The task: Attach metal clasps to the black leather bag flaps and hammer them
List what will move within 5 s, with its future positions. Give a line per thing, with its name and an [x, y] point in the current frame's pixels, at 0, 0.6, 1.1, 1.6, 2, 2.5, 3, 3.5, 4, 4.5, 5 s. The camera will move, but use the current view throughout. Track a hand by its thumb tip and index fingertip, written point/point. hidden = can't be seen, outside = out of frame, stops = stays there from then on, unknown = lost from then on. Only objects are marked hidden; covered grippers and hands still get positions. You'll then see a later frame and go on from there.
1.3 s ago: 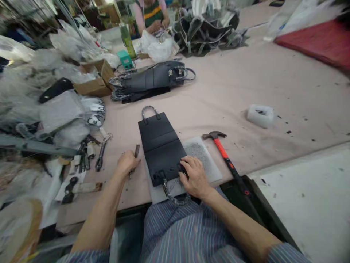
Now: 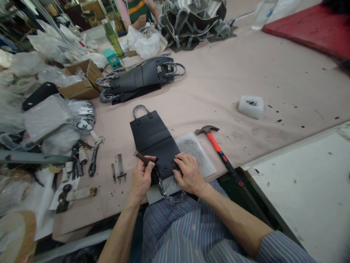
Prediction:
flat metal punch: [144, 159] [146, 174] [146, 175] [147, 176] [149, 176] [151, 170] [152, 169] [154, 167] [157, 166] [158, 165] [160, 168]
red and black claw hammer: [219, 150] [219, 150] [219, 150] [219, 150] [219, 150] [219, 150] [219, 150] [219, 150] [212, 143] [198, 139] [186, 171]
left hand: [152, 163]/[153, 159] [157, 172]/[153, 170] [158, 173]/[154, 171] [159, 173]/[155, 171] [160, 173]/[156, 171] [160, 170]/[161, 168] [160, 170]/[161, 168] [161, 170]/[162, 167] stops
right hand: [175, 171]/[172, 162] [176, 171]/[172, 162] [176, 171]/[172, 162] [176, 171]/[172, 161] [176, 171]/[172, 162] [175, 171]/[173, 162] [193, 155]/[192, 147] [216, 154]/[216, 148] [207, 137]/[209, 146] [192, 156]/[200, 163] [188, 165]/[196, 170]

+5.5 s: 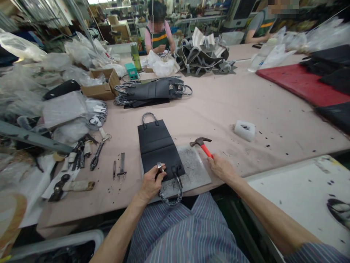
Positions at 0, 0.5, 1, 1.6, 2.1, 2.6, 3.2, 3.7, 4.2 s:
flat metal punch: [160, 168] [156, 179] [136, 174] [152, 172] [151, 171] [155, 171] [163, 166] [165, 170] [165, 166]
red and black claw hammer: [211, 157] [211, 162] [211, 162] [211, 162] [211, 162] [211, 162] [211, 163] [195, 162] [213, 150]
left hand: [164, 173]/[165, 167] [163, 175]/[164, 172] [148, 171]/[147, 170] [162, 171]/[162, 169] [162, 170]/[163, 168] [164, 170]/[165, 169] stops
right hand: [208, 157]/[207, 159] [171, 175]/[169, 160] [172, 175]/[170, 160] unknown

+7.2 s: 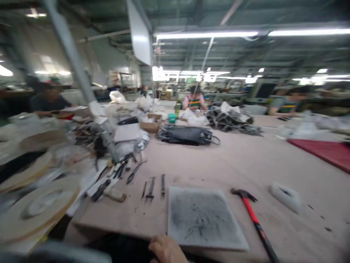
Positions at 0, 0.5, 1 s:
right hand: [152, 262]/[148, 251] [205, 203]/[198, 196] [199, 162]/[198, 160]

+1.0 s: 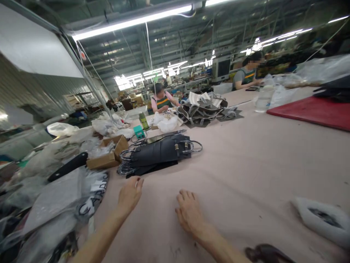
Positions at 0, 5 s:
left hand: [141, 182]/[142, 182] [156, 127]/[151, 128]

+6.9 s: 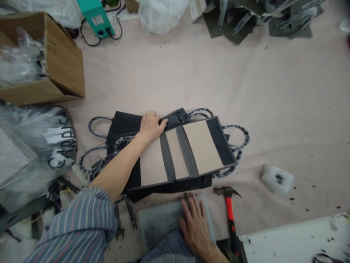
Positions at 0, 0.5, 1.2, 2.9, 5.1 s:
black leather bag panel with clasp: [178, 154] [178, 143] [176, 158] [176, 158] [164, 225]
stack of black leather bag panels: [164, 175] [167, 168] [178, 184] stops
left hand: [167, 121]/[160, 123] [166, 122]/[159, 122] [161, 228]/[161, 215] [173, 236]/[163, 220] [122, 253]/outside
right hand: [183, 218]/[181, 201] [178, 201]/[179, 190] [178, 208]/[180, 190] [185, 216]/[182, 207] [225, 244]/[228, 228]

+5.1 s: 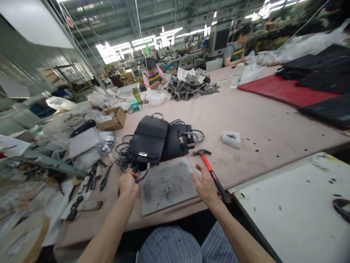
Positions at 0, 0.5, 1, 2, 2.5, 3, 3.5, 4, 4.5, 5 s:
black leather bag panel with clasp: [149, 139] [159, 159] stops
pronged metal punch: [124, 185] [124, 185] [124, 185] [124, 185] [124, 185] [125, 183] [124, 189] [128, 190] [133, 186] [137, 186]
left hand: [131, 165]/[131, 171] [165, 199]/[165, 203] [164, 208]/[165, 217] [121, 185]/[119, 189] [118, 186]/[117, 185] [130, 185]/[126, 188] [131, 188]/[130, 187] [133, 193]/[134, 191] [141, 187]/[140, 187] [145, 187]/[145, 185]
right hand: [194, 173]/[195, 165] [175, 190]/[172, 178] [175, 194]/[167, 182] [167, 189]/[163, 179] [161, 195]/[159, 182] [162, 193]/[158, 180] stops

